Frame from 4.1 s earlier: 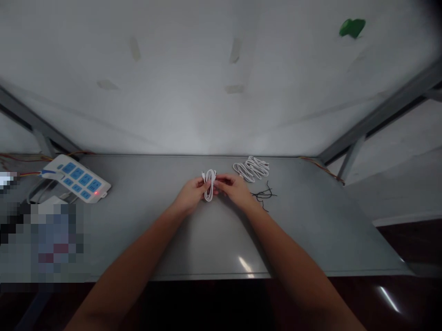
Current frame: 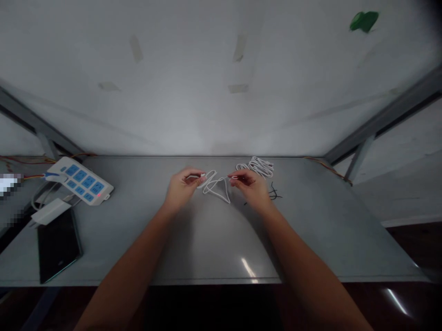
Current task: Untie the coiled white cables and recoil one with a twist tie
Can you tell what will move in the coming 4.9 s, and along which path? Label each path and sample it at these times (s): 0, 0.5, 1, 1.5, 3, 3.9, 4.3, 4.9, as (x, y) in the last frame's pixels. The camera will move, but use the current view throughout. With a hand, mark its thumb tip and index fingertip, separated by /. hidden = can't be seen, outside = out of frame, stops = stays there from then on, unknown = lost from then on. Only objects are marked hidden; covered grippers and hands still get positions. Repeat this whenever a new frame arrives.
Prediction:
white charging cable: (216, 186) (216, 185) (215, 187) (216, 199) (220, 190) (223, 188) (220, 193) (228, 200)
left hand: (206, 177)/(204, 175) (207, 179)/(206, 178) (198, 173)/(198, 171) (212, 191)/(212, 195) (219, 182)/(221, 180) (217, 181)/(218, 180) (222, 187)/(220, 185) (226, 192)/(225, 205)
right hand: (230, 180)/(231, 177) (228, 182)/(228, 179) (234, 176)/(237, 176) (220, 195)/(220, 190) (224, 176)/(221, 189) (227, 176)/(230, 184) (220, 181)/(223, 187) (237, 171)/(235, 184)

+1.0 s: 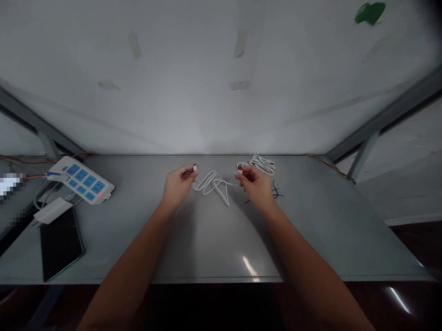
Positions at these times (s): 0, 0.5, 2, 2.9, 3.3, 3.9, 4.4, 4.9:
white charging cable: (215, 186) (217, 197) (221, 189) (224, 187) (221, 192) (229, 198) (215, 179) (216, 180)
black twist tie: (274, 190) (274, 190) (274, 190) (274, 190) (274, 190) (274, 190) (269, 190) (285, 188)
left hand: (199, 172)/(199, 169) (213, 189)/(213, 194) (220, 180)/(222, 179) (218, 180)/(219, 179) (223, 186)/(221, 184) (227, 191)/(226, 204) (211, 177)/(213, 186) (211, 177)/(213, 185)
right hand: (235, 174)/(238, 174) (221, 194)/(221, 188) (225, 175)/(222, 188) (228, 174)/(231, 183) (221, 180)/(224, 186) (238, 170)/(236, 183) (268, 187)/(273, 189) (277, 182)/(285, 183)

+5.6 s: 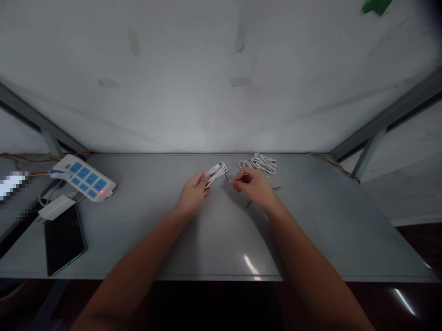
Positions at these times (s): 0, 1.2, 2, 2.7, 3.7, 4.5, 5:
white charging cable: (215, 174) (216, 186) (216, 184) (216, 185) (216, 184) (217, 187) (211, 182)
black twist tie: (230, 180) hidden (222, 184) (222, 185) (222, 184) (222, 186) (217, 182)
left hand: (210, 172)/(213, 181) (218, 186)/(220, 188) (218, 181)/(217, 181) (221, 185)/(219, 180) (221, 182)/(224, 182) (221, 183)/(222, 187) (213, 181)/(212, 176)
right hand: (230, 182)/(239, 183) (224, 188)/(216, 192) (226, 184)/(222, 186) (223, 185)/(221, 188) (223, 186)/(221, 188) (221, 189)/(223, 190) (224, 176)/(223, 175)

